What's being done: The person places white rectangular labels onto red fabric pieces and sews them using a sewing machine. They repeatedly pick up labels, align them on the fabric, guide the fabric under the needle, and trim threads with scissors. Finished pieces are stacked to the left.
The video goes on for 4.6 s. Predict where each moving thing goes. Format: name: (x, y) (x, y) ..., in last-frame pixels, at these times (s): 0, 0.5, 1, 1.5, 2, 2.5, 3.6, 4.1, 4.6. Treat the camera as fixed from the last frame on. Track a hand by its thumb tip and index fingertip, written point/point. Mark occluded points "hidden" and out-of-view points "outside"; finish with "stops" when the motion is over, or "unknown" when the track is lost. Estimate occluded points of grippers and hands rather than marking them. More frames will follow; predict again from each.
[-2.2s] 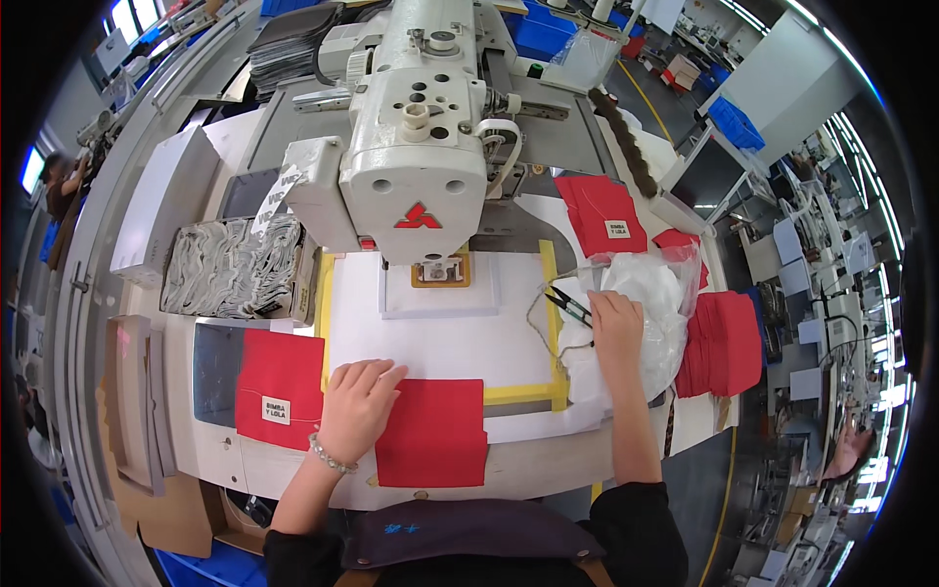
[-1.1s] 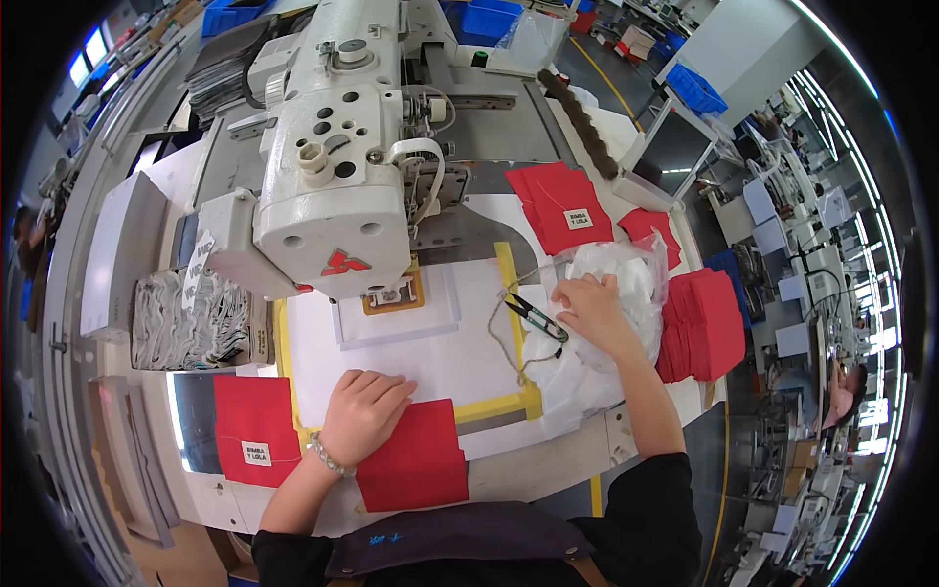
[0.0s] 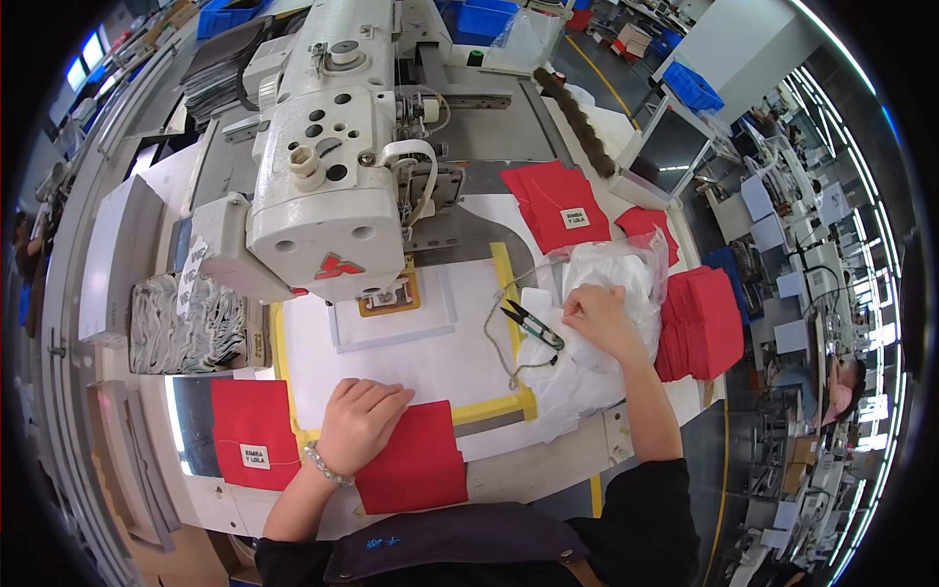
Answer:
white rectangular backing patch: hidden (603, 297) (451, 401) (439, 405) (433, 418) (439, 426) (397, 403) (416, 370) (409, 323)
left hand: (401, 405)/(407, 395) (405, 404)/(411, 391) (436, 407)/(437, 372) (433, 408)/(441, 380) (430, 418)/(437, 396) (431, 422)/(441, 408) (398, 390)/(396, 376) (413, 387)/(417, 367) (422, 377)/(416, 326)
right hand: (564, 320)/(570, 316) (593, 309)/(589, 294) (474, 401)/(463, 380) (454, 403)/(452, 394) (465, 400)/(453, 413) (461, 408)/(450, 414) (620, 303)/(626, 294) (433, 362)/(426, 354) (438, 340)/(426, 318)

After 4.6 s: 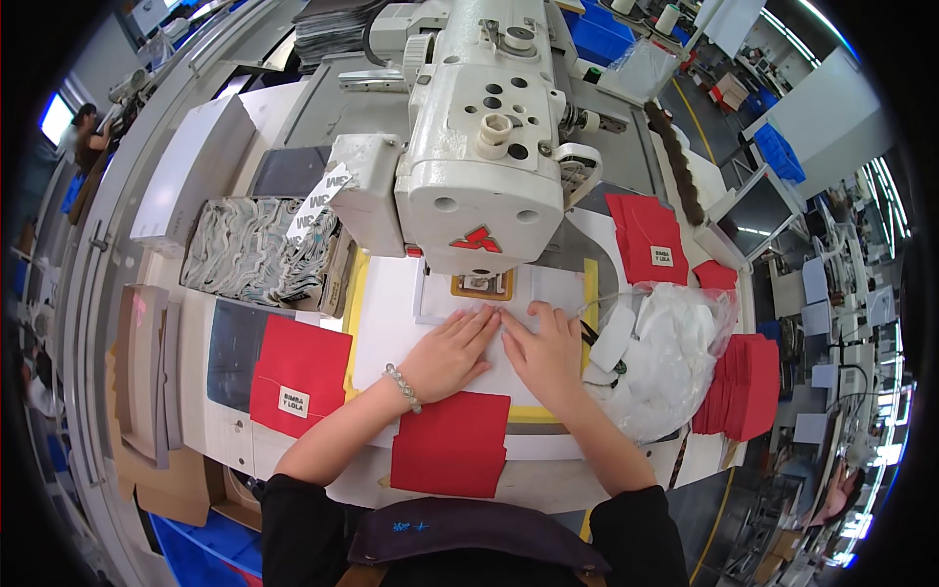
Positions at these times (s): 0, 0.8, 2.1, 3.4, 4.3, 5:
white rectangular backing patch: (494, 313) (482, 285) (482, 282) (482, 282) (482, 282) hidden
red fabric piece: (450, 443) (450, 443) (450, 443) (449, 441) (551, 341) (514, 299)
left hand: (484, 367)/(495, 317) (490, 347)/(468, 283) (479, 328)/(438, 264) (459, 423)/(473, 411) (498, 372)/(513, 360) (467, 336)/(479, 324)
right hand: (512, 335)/(507, 312) (503, 328)/(498, 300) (502, 329)/(498, 300) (527, 450)/(514, 440) (570, 370)/(595, 320) (544, 318)/(573, 263)

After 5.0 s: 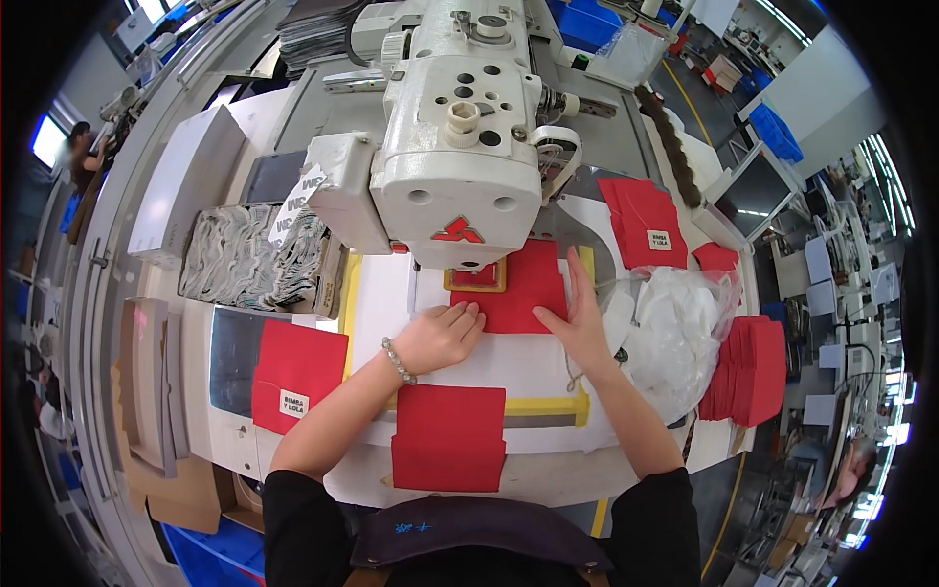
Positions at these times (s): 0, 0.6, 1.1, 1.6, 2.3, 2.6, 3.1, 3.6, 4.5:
red fabric piece: (509, 291) (476, 290) (475, 289) stops
left hand: (464, 331)/(476, 318) (441, 323)/(431, 299) (434, 330)/(423, 305) (423, 328)/(418, 314) (422, 334)/(427, 308) unknown
right hand: (541, 308)/(567, 251) (513, 327)/(508, 307) (511, 329)/(506, 307) (516, 328)/(516, 303) (521, 332)/(523, 312) (522, 309)/(524, 286) (514, 349)/(520, 314) stops

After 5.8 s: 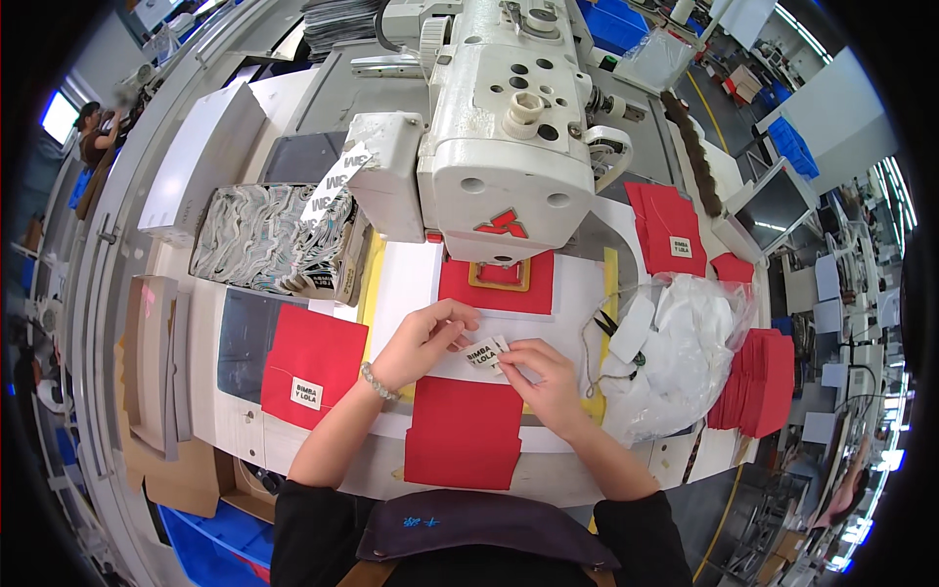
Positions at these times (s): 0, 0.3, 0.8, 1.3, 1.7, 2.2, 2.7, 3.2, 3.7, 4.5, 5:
white Bimba y Lola label: (483, 354) (489, 357) (494, 357) (497, 294) (499, 273) (498, 275) (504, 273) (495, 273) stops
left hand: (463, 341)/(474, 321) (480, 370)/(481, 324) (477, 369)/(478, 360) (484, 329)/(493, 304) (482, 323)/(494, 285) (499, 337)/(497, 285) (501, 329)/(500, 279) (479, 308)/(465, 257) (468, 296)/(464, 257) (448, 280)/(463, 260) (443, 281)/(463, 261)
right hand: (502, 370)/(503, 360) (506, 376)/(509, 366) (505, 376)/(511, 356) (511, 309)/(507, 299) (513, 291)/(507, 279) (514, 291)/(510, 278) (508, 317)/(510, 286) (494, 313)/(490, 278) (500, 305)/(495, 278) (508, 298)/(500, 278) (509, 302)/(499, 280)

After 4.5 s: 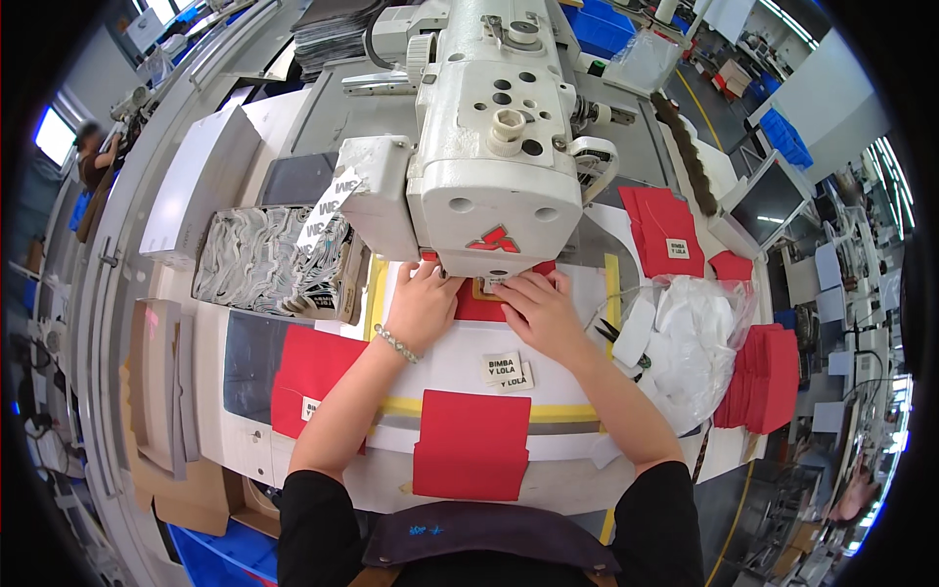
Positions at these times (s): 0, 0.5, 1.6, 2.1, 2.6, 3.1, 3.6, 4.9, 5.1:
red fabric piece: (497, 293) (491, 295) (484, 280) (470, 291) (468, 292) (477, 295) (474, 294) (476, 282) (477, 280)
white Bimba y Lola label: (494, 285) (495, 288) hidden (474, 281) (474, 282) (485, 284) (483, 286) hidden hidden
left hand: (448, 295)/(461, 274) (443, 296)/(461, 275) (443, 289)/(448, 274) (442, 310)/(448, 290) (445, 304)/(458, 288) (457, 302)/(477, 289) (449, 300)/(470, 287) (439, 292)/(451, 278) (422, 296)/(428, 275)
right hand: (508, 310)/(499, 291) (509, 313)/(499, 292) (516, 312)/(510, 281) (501, 331)/(493, 306) (495, 328)/(490, 307) (492, 326)/(493, 304) (490, 323)/(493, 306) (500, 313)/(501, 300) (517, 313)/(515, 299)

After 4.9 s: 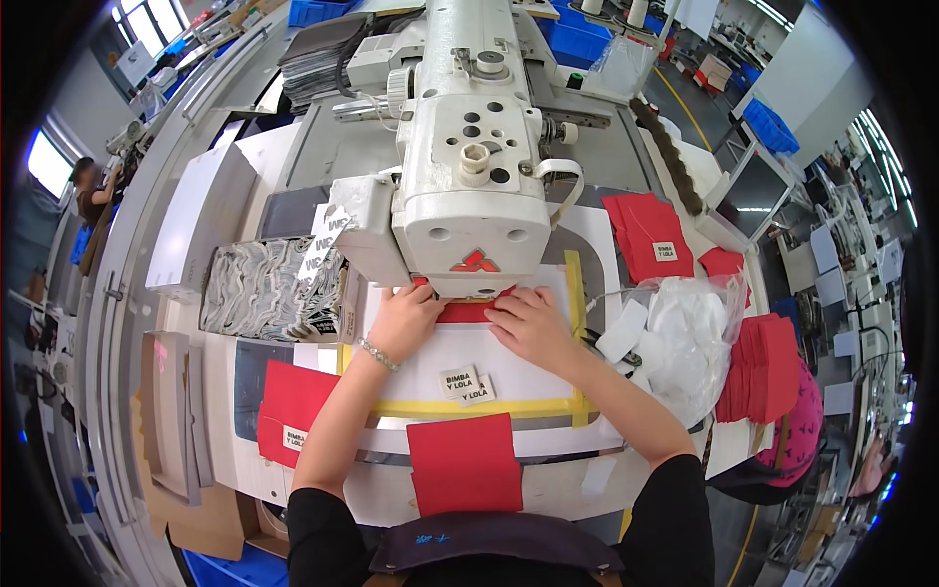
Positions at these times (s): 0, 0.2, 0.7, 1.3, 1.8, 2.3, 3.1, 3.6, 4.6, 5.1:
green and black thread snips: (596, 342) (596, 342) (596, 342) (596, 342) (596, 342) (596, 342) (611, 342) (614, 344) (491, 349) (484, 332)
red fabric piece: (468, 301) (469, 299) (489, 310) (491, 308) (491, 330) (446, 353) (416, 350) (415, 351) (402, 376) (401, 382)
white Bimba y Lola label: hidden hidden (490, 303) (490, 301) (491, 338) (444, 366) (419, 374) (416, 372) (417, 392) (412, 401)
left hand: (435, 313)/(446, 299) (419, 318)/(423, 298) (441, 335)/(443, 326) (462, 337)/(451, 320) (450, 367)/(456, 357) (402, 388)/(407, 381) (395, 410)/(399, 404) (385, 418)/(395, 410) (400, 451)/(410, 441) (389, 446)/(396, 438)
right hand: (495, 329)/(494, 317) (511, 328)/(508, 314) (541, 329)/(536, 328) (529, 324)/(533, 320) (536, 375)/(534, 371) (554, 401)/(559, 385) (623, 347)/(625, 327) (662, 342)/(663, 311) (510, 350)/(481, 326) (493, 341)/(475, 323)

